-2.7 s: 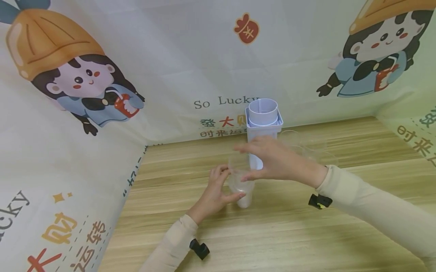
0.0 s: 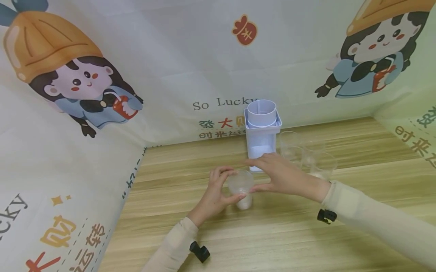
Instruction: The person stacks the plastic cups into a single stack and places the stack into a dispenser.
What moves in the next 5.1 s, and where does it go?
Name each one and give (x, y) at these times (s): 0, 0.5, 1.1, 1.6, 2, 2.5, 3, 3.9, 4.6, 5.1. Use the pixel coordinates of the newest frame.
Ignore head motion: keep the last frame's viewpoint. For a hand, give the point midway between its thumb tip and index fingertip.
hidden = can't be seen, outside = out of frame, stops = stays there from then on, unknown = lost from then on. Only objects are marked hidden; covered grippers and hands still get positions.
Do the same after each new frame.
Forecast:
clear plastic cup: (322, 165) (322, 165) (322, 165) (322, 165) (322, 165) (327, 166) (326, 167) (325, 175) (305, 183) (285, 186)
right hand: (240, 174) (256, 170) (285, 158) (305, 153) (308, 156) (307, 156) (307, 157) (306, 166) (287, 170) (270, 174)

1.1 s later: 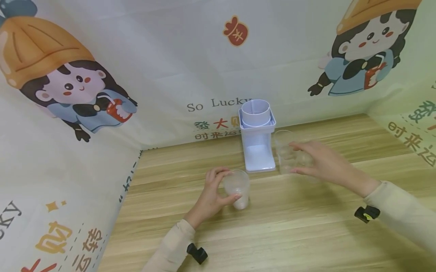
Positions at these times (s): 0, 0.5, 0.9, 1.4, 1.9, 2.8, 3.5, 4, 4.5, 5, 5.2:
clear plastic cup: (317, 163) (317, 163) (317, 163) (317, 164) (316, 166) (313, 173) (295, 180) (276, 185) (267, 189) (266, 184) (266, 181)
right hand: (280, 157) (300, 152) (302, 154) (302, 154) (302, 155) (301, 165) (282, 169) (265, 174) (256, 177) (256, 172) (256, 167)

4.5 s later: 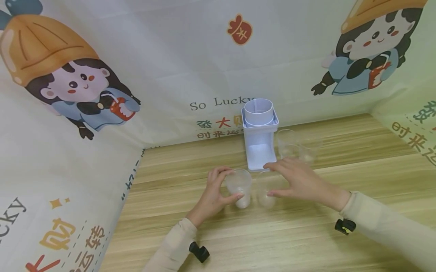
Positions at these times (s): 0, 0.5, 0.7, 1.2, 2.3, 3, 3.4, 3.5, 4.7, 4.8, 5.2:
clear plastic cup: (270, 187) (269, 183) (269, 179) (269, 165) (243, 161) (237, 173) (238, 179) (238, 179) (239, 182) stops
right hand: (258, 176) (258, 171) (259, 166) (259, 155) (235, 153) (230, 164) (230, 170) (230, 171) (232, 175) (234, 175) (242, 173)

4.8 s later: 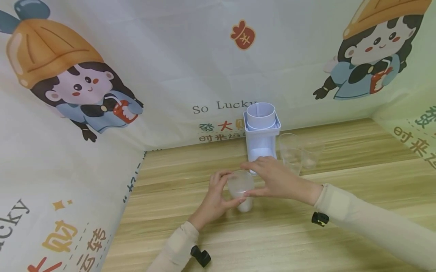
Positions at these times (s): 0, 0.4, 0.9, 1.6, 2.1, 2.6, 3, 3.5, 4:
right hand: (236, 178) (244, 177) (263, 175) (284, 164) (284, 155) stops

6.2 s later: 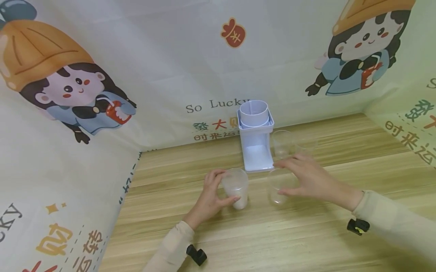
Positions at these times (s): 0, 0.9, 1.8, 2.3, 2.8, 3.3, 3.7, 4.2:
clear plastic cup: (281, 184) (267, 187) (266, 172) (263, 164) (254, 161) (243, 160) (235, 163) (234, 170)
right hand: (268, 175) (254, 177) (254, 163) (250, 157) (242, 153) (232, 154) (225, 156) (223, 163)

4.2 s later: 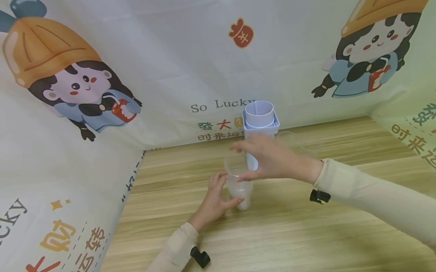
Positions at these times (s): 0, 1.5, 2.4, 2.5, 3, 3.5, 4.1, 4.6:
clear plastic cup: (238, 171) (240, 182) stops
right hand: (228, 163) (230, 174) (239, 167) (243, 165) (265, 156) (282, 147) (293, 140) (293, 140)

